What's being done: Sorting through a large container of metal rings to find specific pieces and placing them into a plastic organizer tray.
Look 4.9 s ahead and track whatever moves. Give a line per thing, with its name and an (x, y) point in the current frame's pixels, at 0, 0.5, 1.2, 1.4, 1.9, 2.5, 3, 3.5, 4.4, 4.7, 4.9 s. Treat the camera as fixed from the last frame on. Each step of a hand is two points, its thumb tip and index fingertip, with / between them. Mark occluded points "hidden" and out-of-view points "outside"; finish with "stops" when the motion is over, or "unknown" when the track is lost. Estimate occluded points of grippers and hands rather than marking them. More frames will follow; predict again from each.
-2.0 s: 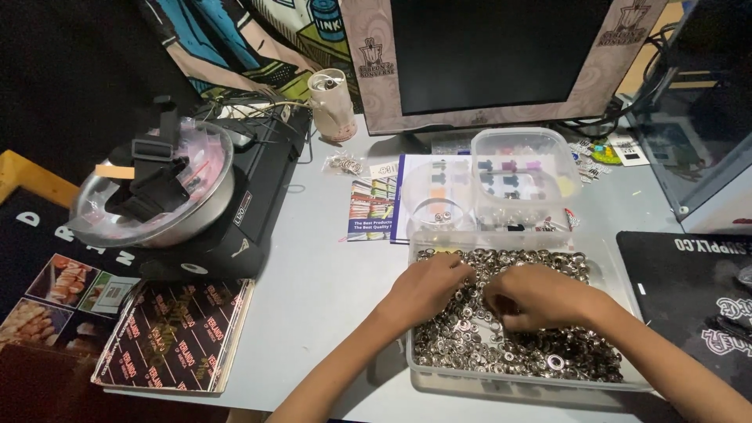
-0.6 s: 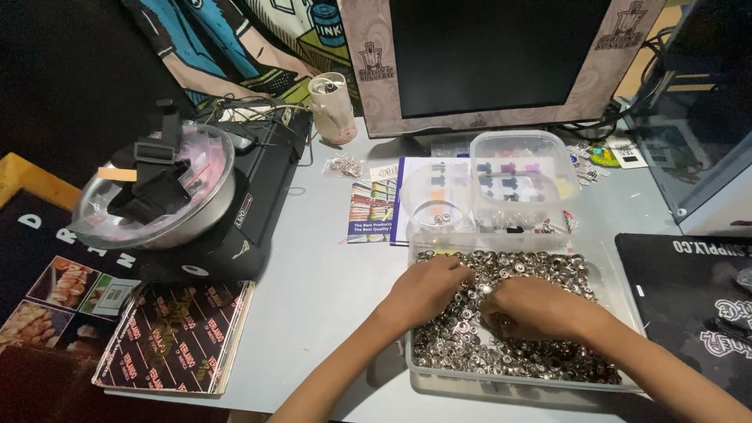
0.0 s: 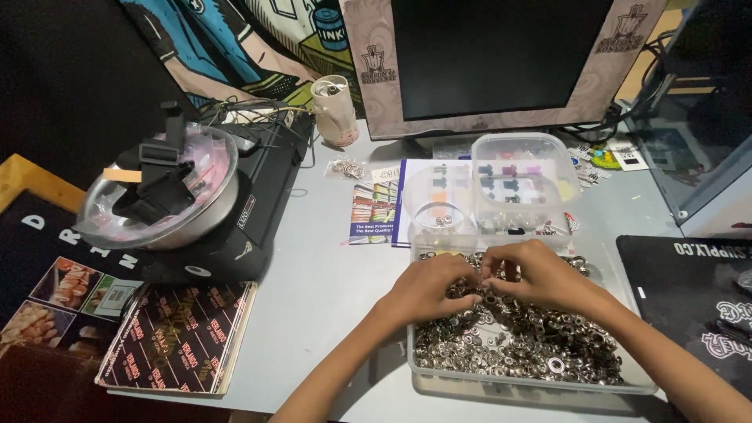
small metal ring: (483, 282) (478, 266) (477, 258) (477, 257) (478, 260) (539, 195) hidden hidden hidden hidden hidden
left hand: (477, 298)/(473, 288) (475, 272)/(473, 268) (475, 267)/(470, 261) (476, 264)/(473, 259) (479, 267)/(475, 260) (475, 303)/(475, 288) (463, 302)/(474, 290) (459, 292)/(472, 286) (459, 291)/(470, 284) (464, 287)/(473, 275) (472, 278)/(476, 269)
right hand: (488, 284)/(482, 279) (486, 268)/(481, 261) (488, 262)/(480, 260) (486, 262)/(481, 258) (486, 261)/(482, 257) (547, 194)/(542, 188) (526, 232)/(523, 230) (522, 306)/(516, 294) (496, 301)/(485, 291) (492, 277)/(485, 271) (488, 275)/(485, 269)

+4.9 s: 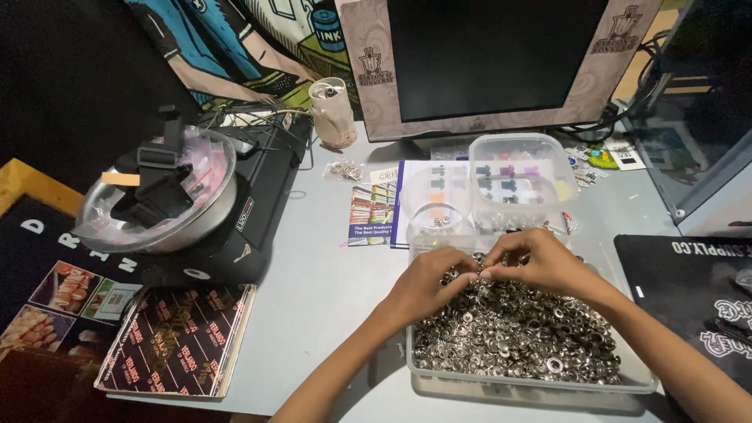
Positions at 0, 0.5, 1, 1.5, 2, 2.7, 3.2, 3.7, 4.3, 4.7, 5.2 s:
small metal ring: (479, 274) (500, 229) (520, 211) hidden hidden hidden hidden hidden hidden hidden hidden
small metal ring: hidden hidden hidden hidden hidden hidden hidden hidden (480, 285) (482, 258) (512, 203)
left hand: (471, 278)/(475, 269) (467, 289)/(473, 280) (459, 302)/(470, 289) (461, 292)/(473, 281) (457, 286)/(468, 275) (452, 296)/(469, 287) (457, 293)/(469, 280) (455, 297)/(467, 283) (472, 287)/(474, 281) (472, 288)/(474, 271) (461, 306)/(473, 291)
right hand: (486, 275)/(483, 269) (504, 234)/(499, 226) (526, 215)/(524, 212) (516, 229)/(511, 216) (487, 306)/(472, 285) (550, 304)/(538, 304) (496, 314)/(475, 306) (487, 309)/(477, 301) (483, 285)/(474, 275) (488, 259)/(484, 255) (521, 218)/(512, 205)

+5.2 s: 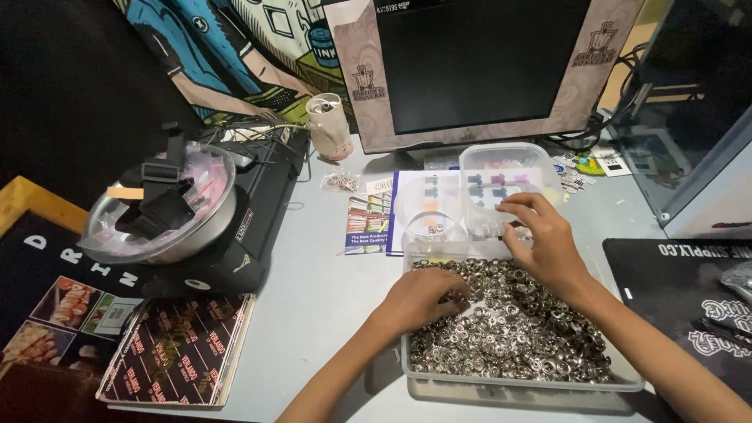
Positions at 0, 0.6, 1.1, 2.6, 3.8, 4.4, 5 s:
small metal ring: hidden hidden hidden hidden (469, 286) (467, 275) (476, 248)
left hand: (453, 310)/(465, 295) (440, 296)/(463, 279) (428, 293)/(449, 254) (439, 287)/(457, 276) (460, 292)/(463, 285) (460, 279)/(461, 275) (463, 282)/(463, 270)
right hand: (507, 223)/(499, 211) (493, 254)/(478, 240) (473, 325)/(467, 315) (488, 329)/(476, 314) (474, 286)/(464, 279) (472, 279)/(467, 274) (482, 256)/(480, 248)

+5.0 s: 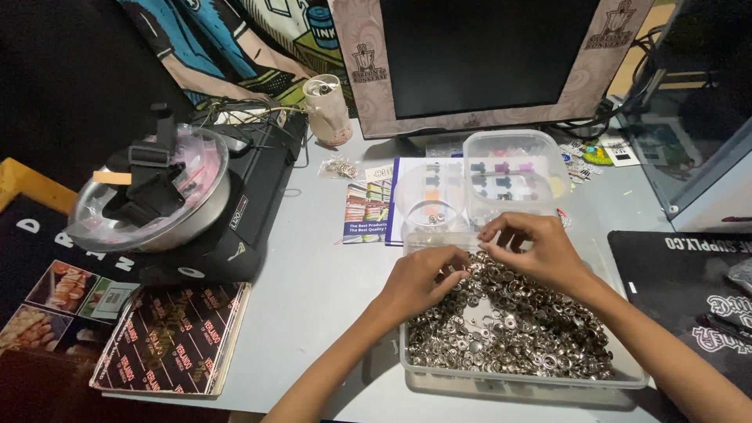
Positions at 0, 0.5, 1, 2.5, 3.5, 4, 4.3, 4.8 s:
left hand: (465, 276)/(466, 263) (462, 274)/(463, 264) (459, 273)/(463, 268) (457, 288)/(461, 286) (456, 282)/(462, 267) (456, 283)/(459, 271) (457, 279)/(464, 268) (464, 277)/(466, 260)
right hand: (486, 249)/(484, 241) (516, 205)/(516, 203) (532, 217)/(537, 218) (489, 260)/(483, 261) (493, 292)/(480, 285) (493, 291)/(481, 284) (481, 281)/(469, 268) (478, 272)/(467, 267)

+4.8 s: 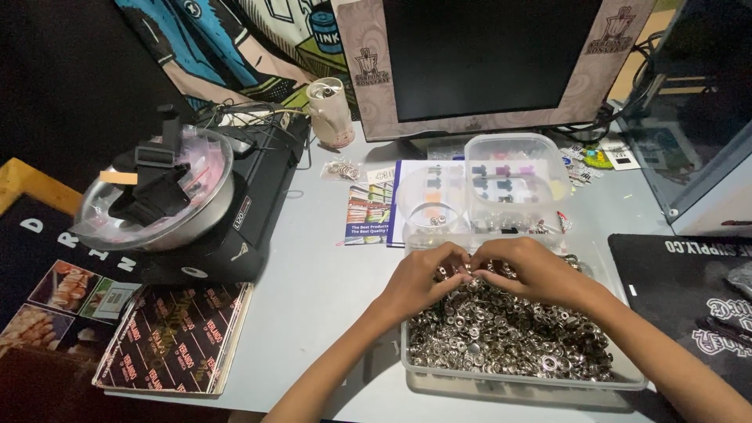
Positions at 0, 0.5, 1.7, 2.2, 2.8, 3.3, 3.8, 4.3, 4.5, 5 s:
left hand: (465, 279)/(467, 261) (467, 273)/(469, 264) (444, 243)/(447, 237) (462, 302)/(465, 295) (462, 308)/(467, 303) (463, 301)/(466, 294) (464, 297)/(469, 291) (468, 286)/(469, 276) stops
right hand: (479, 274)/(468, 268) (480, 269)/(472, 267) (491, 272)/(484, 257) (485, 297)/(478, 296) (496, 281)/(500, 282) (495, 295)/(495, 293) (497, 297)/(492, 289) (480, 282)/(474, 277) stops

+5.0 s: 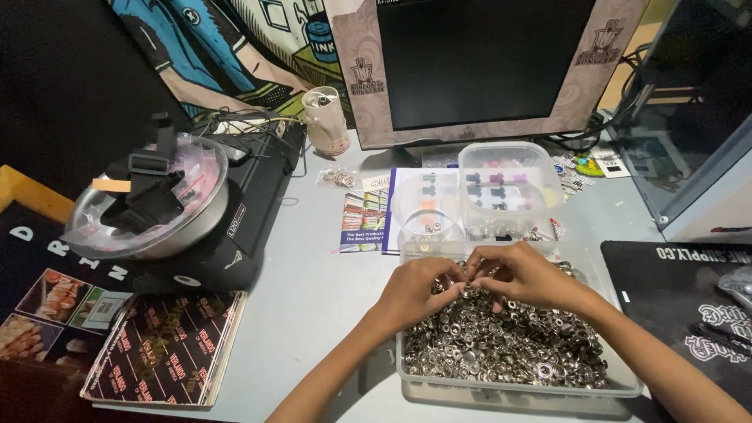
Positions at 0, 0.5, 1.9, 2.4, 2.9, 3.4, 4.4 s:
small metal ring: (464, 283) (422, 230) hidden hidden hidden hidden hidden
small metal ring: hidden hidden hidden hidden hidden (461, 288) (523, 203)
left hand: (460, 289)/(460, 282) (417, 236)/(415, 238) (452, 288)/(457, 283) (451, 288)/(456, 282) (451, 289)/(457, 283) (454, 289)/(460, 283) (451, 294)/(454, 286)
right hand: (477, 289)/(468, 284) (473, 288)/(462, 270) (522, 291)/(517, 288) (483, 321)/(464, 316) (495, 295)/(487, 289) (475, 295)/(456, 279) (528, 209)/(526, 203)

